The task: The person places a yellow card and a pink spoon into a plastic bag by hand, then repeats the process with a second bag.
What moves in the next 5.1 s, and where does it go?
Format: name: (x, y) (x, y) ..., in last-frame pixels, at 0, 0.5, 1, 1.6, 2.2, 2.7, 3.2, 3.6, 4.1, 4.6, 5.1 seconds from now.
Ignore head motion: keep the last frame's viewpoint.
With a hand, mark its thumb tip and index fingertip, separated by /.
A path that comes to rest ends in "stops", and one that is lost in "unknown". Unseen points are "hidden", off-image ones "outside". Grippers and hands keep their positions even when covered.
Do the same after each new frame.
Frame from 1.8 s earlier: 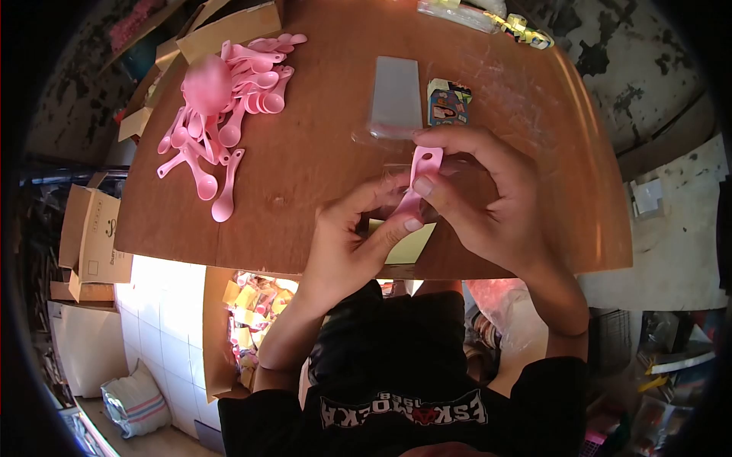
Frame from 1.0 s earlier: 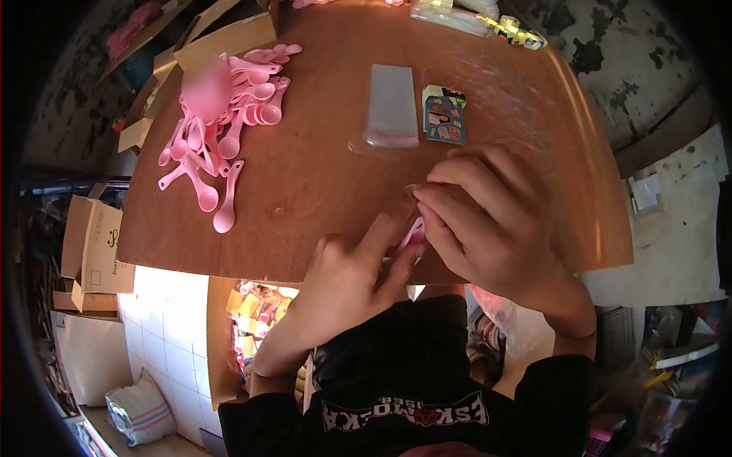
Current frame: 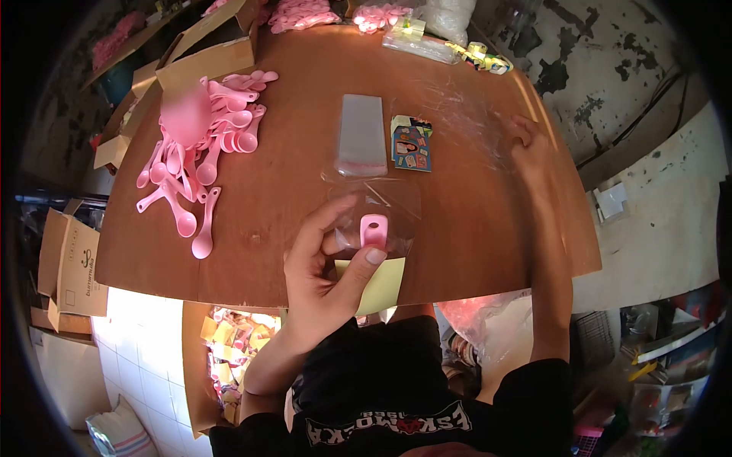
pink plastic spoon: (373, 235) (399, 227) (421, 221) (440, 196) (382, 213) (376, 218) (375, 221) (370, 225) (344, 342) hidden hidden
yellow card: (380, 286) (399, 276) (418, 267) (426, 213) (379, 248) (375, 253) (372, 256) (367, 262) (351, 349) hidden hidden
clear plastic bag: (380, 242) (400, 238) (416, 231) (435, 192) (379, 229) (375, 243) (373, 247) (368, 253) (348, 348) hidden hidden
clear plastic bag: hidden hidden hidden hidden hidden hidden hidden hidden hidden (360, 130) (354, 265)
left hand: (378, 250)/(353, 194) (402, 242)/(379, 190) (423, 242)/(396, 180) (416, 231)/(389, 159) (366, 217)/(363, 194) (346, 220)/(354, 208) (353, 237)/(356, 217) (355, 246)/(350, 220) (321, 353)/(336, 334) (332, 367)/(342, 335) (355, 270)/(360, 260)
right hand: (515, 141)/(512, 123) (506, 129)/(502, 125) (439, 204)/(427, 194) (452, 164)/(450, 155) (405, 211)/(395, 202) (407, 219)/(397, 214) (407, 232)/(394, 225) (392, 245)/(389, 230) (402, 276)/(393, 253) (357, 182)/(356, 170) (403, 223)/(407, 206)

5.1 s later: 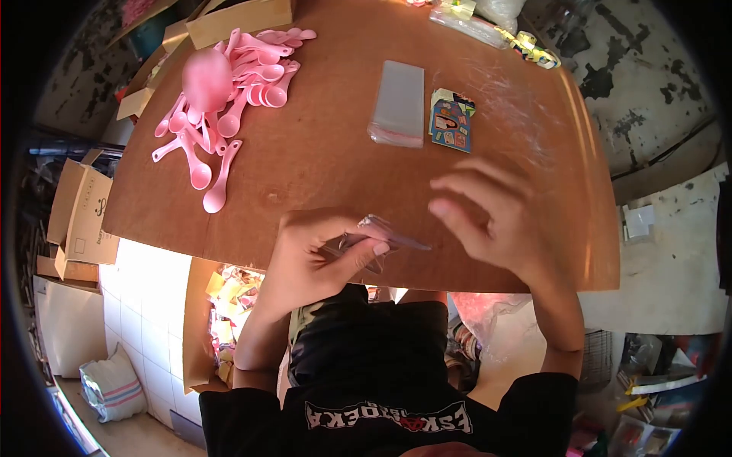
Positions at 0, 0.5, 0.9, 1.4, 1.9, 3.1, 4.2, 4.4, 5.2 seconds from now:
clear plastic bag: (377, 240) (363, 208) (363, 222) (366, 235) (376, 232) (392, 200) (344, 236) (325, 236) (396, 209)
yellow card: (452, 123) (451, 120) (418, 142) (396, 178) (409, 181) (391, 216) (317, 289) (298, 289) (370, 252)
pink plastic spoon: (221, 181) (221, 181) (221, 181) (221, 181) (221, 181) (221, 181) (221, 181) (220, 183) (518, 151)
left hand: (378, 246)/(384, 236) (359, 203)/(355, 175) (373, 207)/(366, 171) (379, 215)/(379, 180) (386, 218)/(372, 167) (406, 200)/(396, 151) (346, 275)/(341, 235) (329, 273)/(323, 235) (395, 232)/(390, 183)
right hand: (438, 202)/(445, 184) (464, 136)/(462, 124) (485, 126)/(483, 105) (440, 160)/(440, 141) (453, 157)/(451, 144) (430, 209)/(416, 187) (283, 139)/(269, 133) (236, 155)/(219, 151) (572, 105)/(558, 87)

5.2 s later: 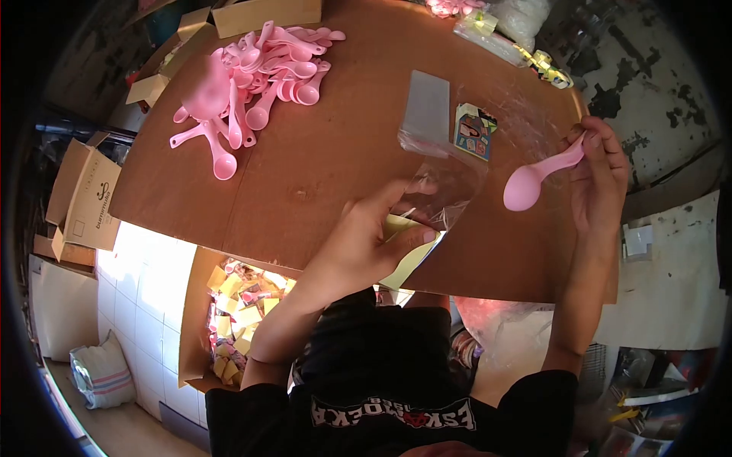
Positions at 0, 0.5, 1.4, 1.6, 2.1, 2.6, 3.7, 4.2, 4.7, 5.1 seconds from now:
clear plastic bag: (432, 215) (465, 219) (450, 228) (457, 232) (453, 223) (453, 234) (470, 226) (479, 224) (557, 182) (488, 199)
yellow card: (408, 254) (443, 259) (430, 261) (430, 265) (439, 264) hidden (459, 274) (466, 272) (529, 202) (481, 231)
pink plastic spoon: (544, 170) (505, 217) (511, 181) (510, 187) (463, 215) (456, 248) (470, 232) (477, 228) (559, 191) (497, 213)
left hand: (430, 236)/(428, 190) (459, 242)/(473, 204) (455, 242)/(460, 213) (455, 246)/(458, 216) (457, 235)/(461, 193) (453, 258)/(456, 193) (470, 246)/(460, 177) (476, 243)/(467, 175) (489, 245)/(450, 132) (485, 231)/(480, 160)
right hand: (594, 133)/(582, 116) (539, 167)/(527, 157) (550, 141)/(545, 126) (547, 139)/(540, 125) (476, 204)/(482, 185) (482, 197)/(489, 189) (571, 136)/(569, 114) (569, 149)/(564, 136) (570, 174)/(568, 160) (514, 186)/(510, 180)

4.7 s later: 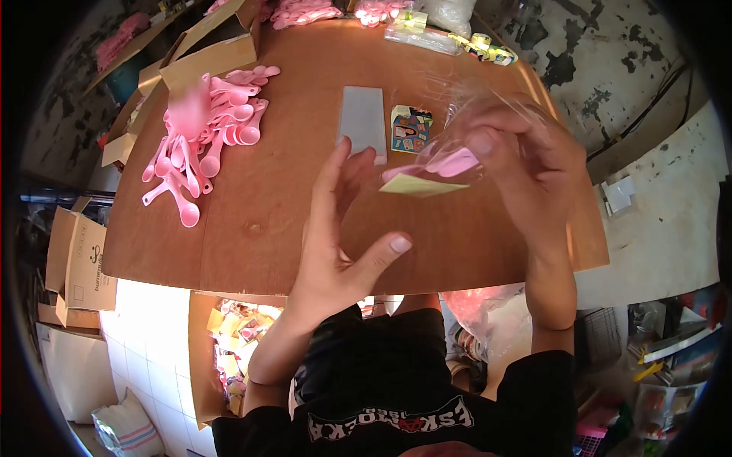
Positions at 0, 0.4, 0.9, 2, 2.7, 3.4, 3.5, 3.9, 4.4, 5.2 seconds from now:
clear plastic bag: (448, 158) (400, 194) (387, 215) (377, 247) (330, 276) hidden hidden hidden hidden hidden
yellow card: (421, 186) (401, 226) (384, 250) (375, 261) (332, 290) hidden hidden hidden hidden hidden
pink plastic spoon: (440, 167) (408, 205) (389, 214) (380, 223) (330, 247) hidden hidden hidden hidden hidden
clear plastic bag: hidden hidden (359, 126) (359, 126) (359, 126) (359, 124) (359, 124) (359, 129) (357, 143) (314, 177)
yellow card: (411, 130) (411, 130) (411, 130) (411, 130) (411, 130) (411, 130) (411, 130) (411, 130) (411, 130) (426, 107)
left hand: (407, 239)/(343, 142) (410, 225)/(388, 159) (368, 208)/(366, 183) (347, 230)/(354, 215) (319, 291)/(307, 237) (315, 370)/(322, 345) (323, 345)/(334, 319) (343, 159)/(349, 136) (346, 160)/(350, 131) (320, 179)/(320, 158)
right hand: (459, 145)/(458, 132) (417, 174)/(415, 170) (406, 203)/(398, 193) (404, 232)/(395, 221) (352, 270)/(343, 241) (365, 144)/(366, 139) (369, 142)/(369, 139) (371, 141)/(369, 138) (378, 157)/(379, 154) (467, 111)/(464, 105)

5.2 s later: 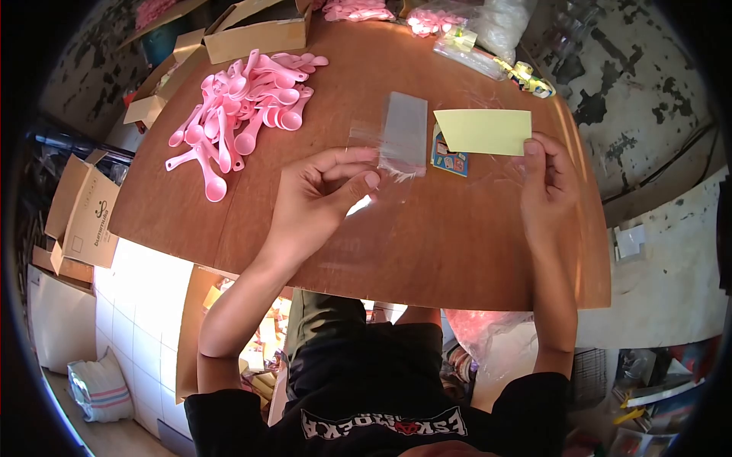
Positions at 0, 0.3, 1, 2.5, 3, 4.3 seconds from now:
clear plastic bag: (364, 177) (375, 234) (403, 227) (242, 265) (281, 274) (284, 278)
yellow card: (485, 131) (441, 150) (404, 236) (239, 293) (278, 305) (277, 311)
pile of pink spoons: (244, 107) (244, 107) (244, 107) (266, 94) (315, 91) (324, 102)
left hand: (372, 180)/(374, 159) (395, 199)/(401, 179) (408, 221)/(414, 197) (268, 300)/(253, 257) (304, 307)/(294, 263) (303, 316)/(298, 272)
right hand: (520, 143)/(518, 137) (499, 144)/(492, 136) (431, 232)/(424, 218) (200, 127)/(212, 104) (248, 123)/(261, 105) (216, 154)/(215, 136)

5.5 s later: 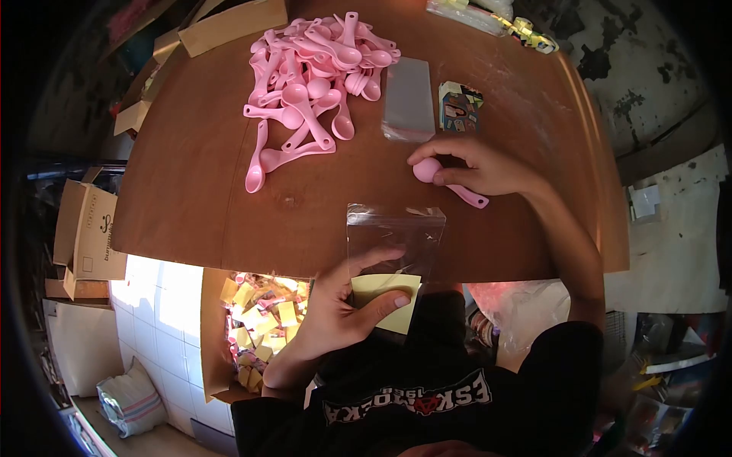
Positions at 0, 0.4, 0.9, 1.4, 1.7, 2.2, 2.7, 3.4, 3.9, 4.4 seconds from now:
clear plastic bag: (391, 263) (403, 257) (407, 219) (406, 228) (418, 224) (420, 225) (432, 209) (437, 204) (431, 219) (438, 234)
yellow card: (387, 302) (401, 292) (397, 257) (397, 252) (404, 249) (403, 252) (406, 240) (415, 231) (421, 245) hidden
pink plastic spoon: (448, 183) (451, 179) (508, 210) (443, 239) (498, 180) (465, 229) (477, 214) (475, 159) (453, 220) hidden
left hand: (403, 299)/(398, 250) (420, 291)/(406, 244) (417, 249)/(407, 200) (407, 222)/(412, 213) (410, 230)/(411, 218) (427, 228)/(428, 215) (419, 209)/(426, 202) (428, 208)/(429, 190) (432, 214)/(429, 162) (420, 246)/(435, 192)
right hand: (439, 180)/(416, 163) (470, 203)/(464, 178) (546, 166)/(535, 158) (463, 198)/(456, 195) (548, 147)/(528, 138) (483, 192)/(469, 184) (517, 163)/(497, 156) (499, 124)/(488, 114) (463, 181)/(466, 162) (471, 190)/(469, 183)

